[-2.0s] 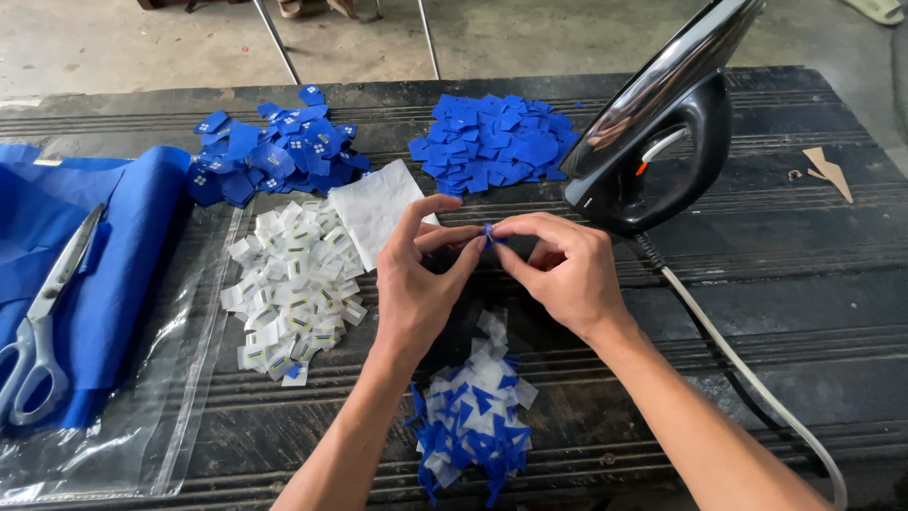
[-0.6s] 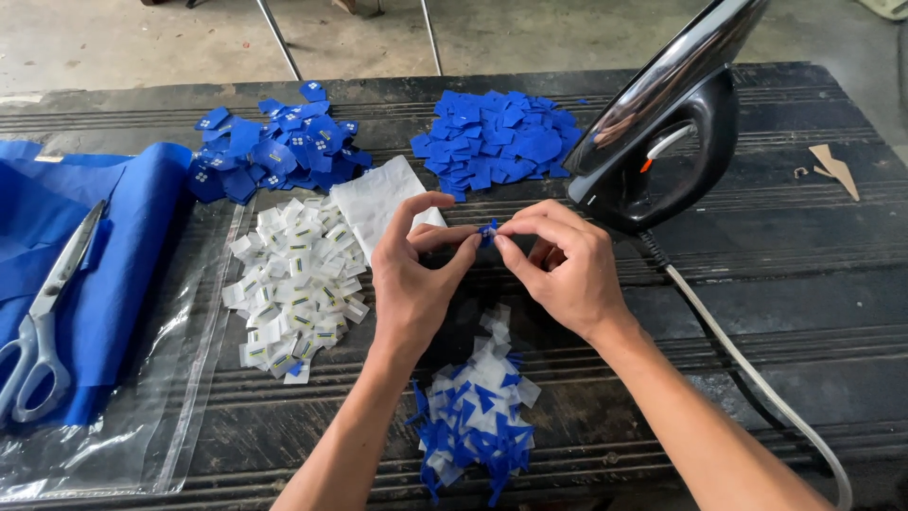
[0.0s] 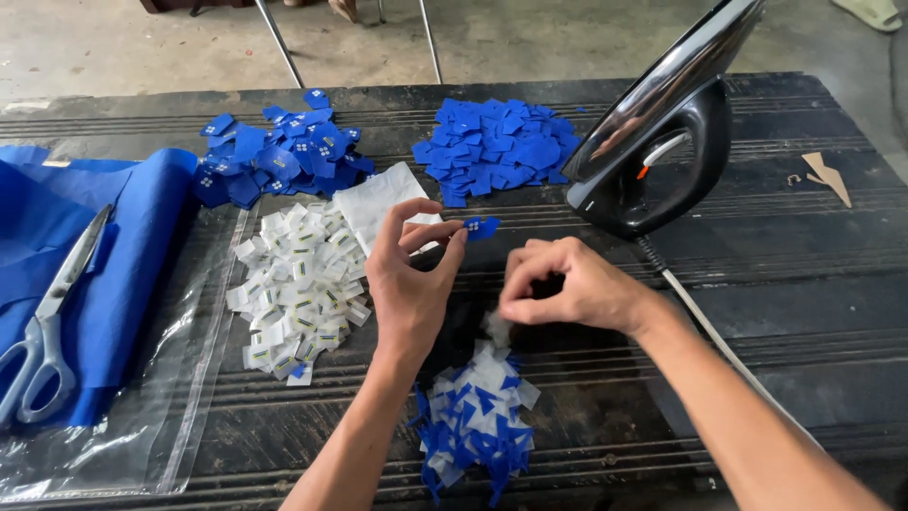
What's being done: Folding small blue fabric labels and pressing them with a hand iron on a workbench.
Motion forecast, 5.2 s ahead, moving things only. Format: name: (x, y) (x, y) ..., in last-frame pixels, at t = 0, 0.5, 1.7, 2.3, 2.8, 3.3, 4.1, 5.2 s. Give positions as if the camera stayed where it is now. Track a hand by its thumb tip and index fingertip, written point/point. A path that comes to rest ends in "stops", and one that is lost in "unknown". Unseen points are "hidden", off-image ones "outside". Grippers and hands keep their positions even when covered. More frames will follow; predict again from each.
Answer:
blue fabric piece with white logo: (481, 227) (481, 231) (479, 231) (478, 229) (399, 174) hidden hidden hidden
translucent backing film scrap: (497, 325) (495, 325) (488, 356) hidden hidden hidden hidden hidden
left hand: (461, 233)/(440, 206) (461, 237)/(441, 209) (459, 236)/(438, 209) (458, 235)/(454, 206) (387, 189)/(391, 173) (307, 157)/(288, 150) (448, 240)/(453, 224) (476, 252)/(471, 209)
right hand: (501, 317)/(503, 318) (509, 379)/(515, 358) (491, 344)/(492, 337) (504, 260)/(506, 253) (494, 259)/(502, 257) (490, 259)/(500, 260) (490, 244)/(485, 235) (497, 215)/(488, 224)

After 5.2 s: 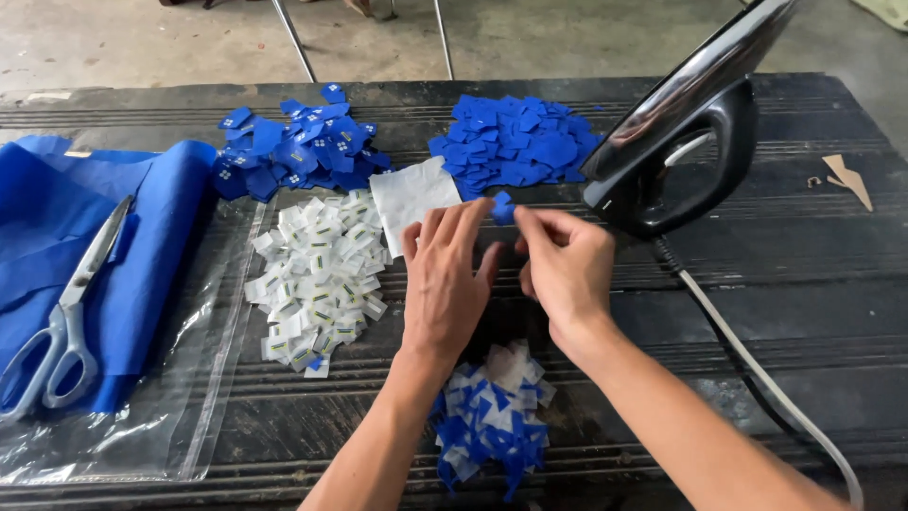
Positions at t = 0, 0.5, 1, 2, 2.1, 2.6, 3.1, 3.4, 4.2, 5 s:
blue pentagon fabric piece: (502, 210) (506, 251) stops
small white transfer label: hidden hidden hidden hidden hidden hidden (480, 230) (512, 237) (527, 226) (512, 240)
left hand: (495, 247)/(492, 204) (465, 244)/(486, 238) (460, 247)/(473, 228) (283, 249)/(253, 236) (283, 250)/(248, 240) (274, 231)/(231, 204) (487, 247)/(473, 188) (514, 253)/(502, 185) (512, 256)/(505, 235) (515, 263)/(517, 262)
right hand: (517, 211)/(508, 219) (504, 255)/(513, 240) (505, 258)/(511, 238) (515, 250)/(512, 235) (517, 250)/(512, 235) (516, 248)/(512, 236) (516, 237)/(512, 218) (521, 238)/(516, 230) (539, 241)/(530, 228) (522, 245)/(516, 234)

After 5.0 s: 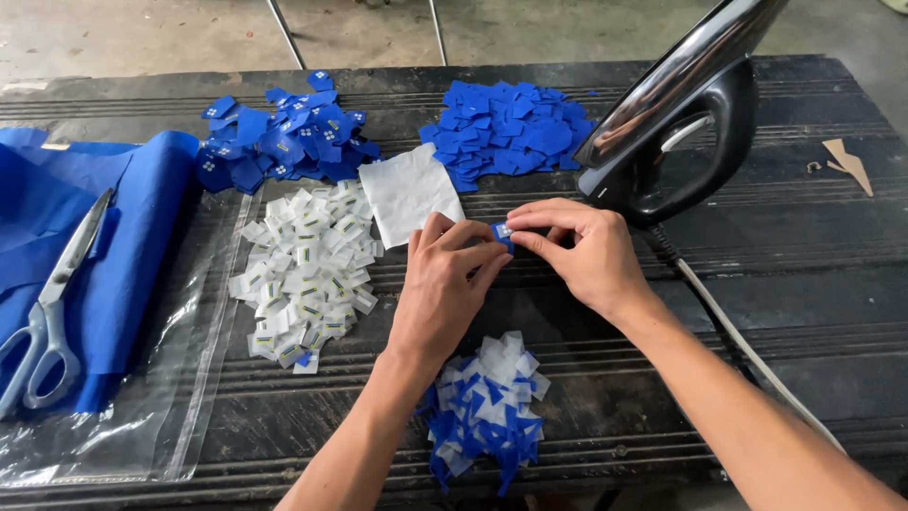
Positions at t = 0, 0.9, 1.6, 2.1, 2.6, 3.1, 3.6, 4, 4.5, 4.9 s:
white pressing cloth: (410, 193) (410, 193) (410, 193) (410, 193) (410, 193) (411, 195) (405, 188) (473, 184) (512, 214) (503, 241)
left hand: (506, 254)/(508, 253) (507, 253)/(508, 252) (508, 252)/(509, 255) (508, 252)/(509, 252) (509, 250)/(502, 257) (434, 258)/(429, 198) (413, 232)/(420, 208) (460, 227)/(486, 199) (413, 218)/(403, 172) (466, 229)/(446, 193)
right hand: (514, 236)/(507, 224) (510, 233)/(502, 215) (512, 235)/(507, 215) (512, 235)/(506, 213) (540, 216)/(524, 201) (545, 215)/(527, 203) (542, 216)/(526, 203) (562, 183)/(522, 202) (556, 199)/(546, 211) (534, 222)/(542, 234)

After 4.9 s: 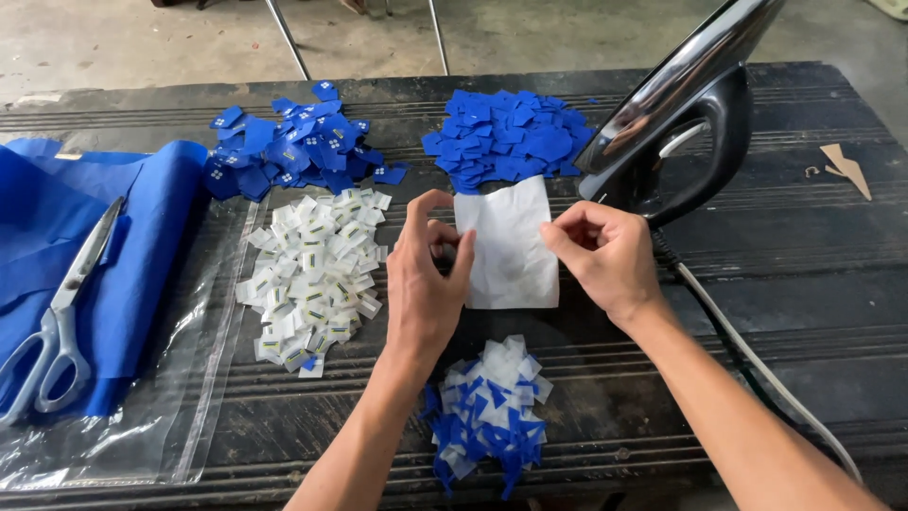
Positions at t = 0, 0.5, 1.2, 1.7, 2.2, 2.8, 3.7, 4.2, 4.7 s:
white pressing cloth: (506, 246) (506, 252) (507, 266) stops
black and chrome clothes iron: (672, 111) (672, 111) (672, 111) (672, 111) (672, 111) (634, 131) (646, 243) (643, 237) (641, 235)
left hand: (470, 235)/(450, 199) (473, 244)/(448, 205) (504, 264)/(492, 233) (490, 264)/(481, 234) (492, 253)/(484, 231) (490, 265)/(483, 236) (492, 275)/(482, 235) stops
right hand: (537, 227)/(545, 240) (535, 236)/(552, 253) (527, 242)/(530, 229) (528, 236)/(532, 224) (701, 164)/(741, 187) (658, 113)/(689, 137) (586, 202)/(648, 209) stops

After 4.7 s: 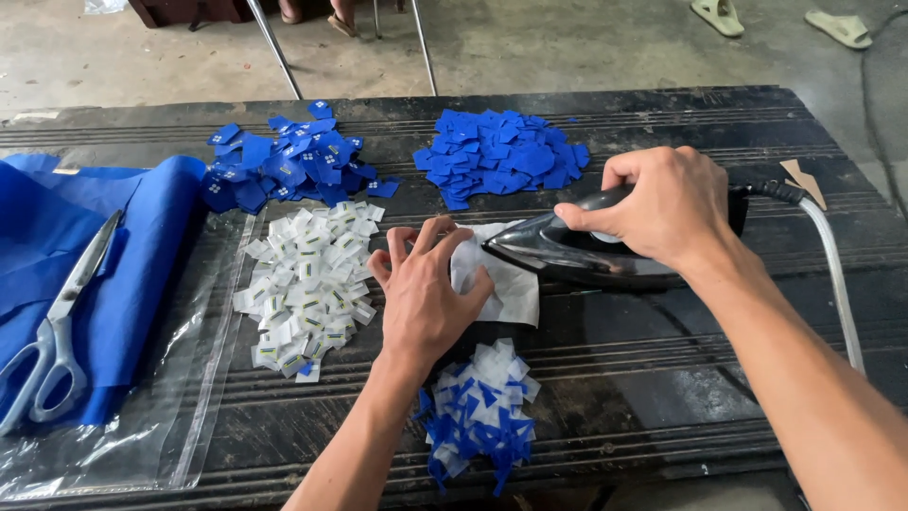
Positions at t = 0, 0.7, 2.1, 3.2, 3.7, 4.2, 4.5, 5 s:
white pressing cloth: (495, 274) (495, 274) (492, 268) (488, 254) (481, 226) (447, 209) (425, 196) (398, 227)
black and chrome clothes iron: (616, 240) (627, 233) (647, 139) stops
left hand: (479, 278)/(469, 243) (484, 273)/(473, 242) (479, 273)/(468, 242) (488, 302)/(481, 281) (453, 242)/(456, 243) (416, 236)/(422, 231) (411, 240)/(429, 221) (447, 251)/(443, 260)
right hand: (565, 213)/(621, 214) (571, 193)/(634, 198) (743, 168)/(730, 176) (524, 233)/(511, 239) (536, 227)/(536, 228) (499, 260)/(495, 256) (498, 260)/(494, 256) (490, 264)/(492, 253)

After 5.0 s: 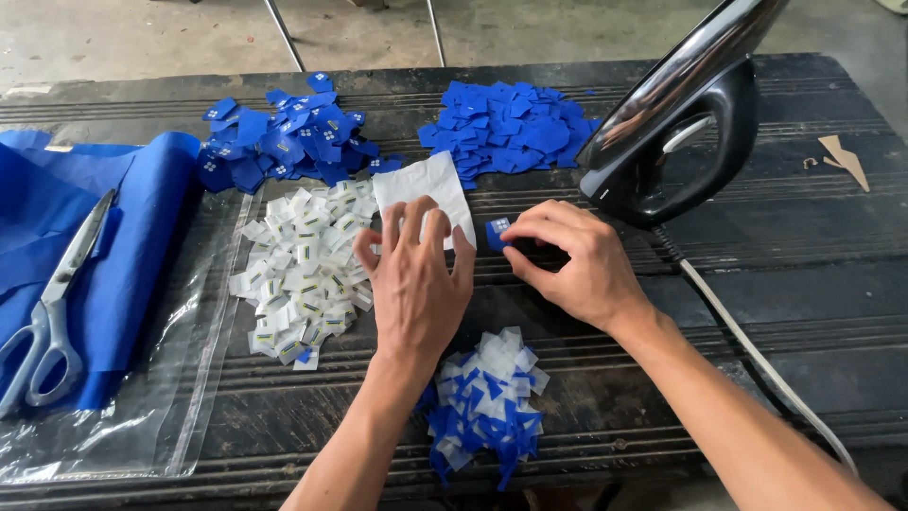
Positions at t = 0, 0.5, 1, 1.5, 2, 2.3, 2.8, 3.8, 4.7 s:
blue pentagon fabric piece: (498, 234) (503, 231) (503, 231) (501, 224) (501, 231) (500, 233) (497, 237) (483, 231) (379, 160)
small white transfer label: (501, 226) (501, 224) (502, 222) (502, 221) (500, 223) (499, 224) (497, 226) (499, 334) hidden
left hand: (452, 234)/(448, 243) (452, 228)/(451, 218) (502, 243)/(495, 199) (491, 240)/(470, 200) (493, 243)/(472, 197) (490, 245)/(469, 194) (487, 244)/(465, 186) (472, 231)/(455, 197) (372, 171)/(368, 157)
right hand: (499, 248)/(501, 236) (502, 240)/(502, 218) (505, 238)/(498, 221) (493, 242)/(523, 216) (502, 234)/(506, 226) (500, 234)/(501, 225) (499, 231)/(500, 228) (503, 335)/(505, 324) (504, 259)/(509, 278)

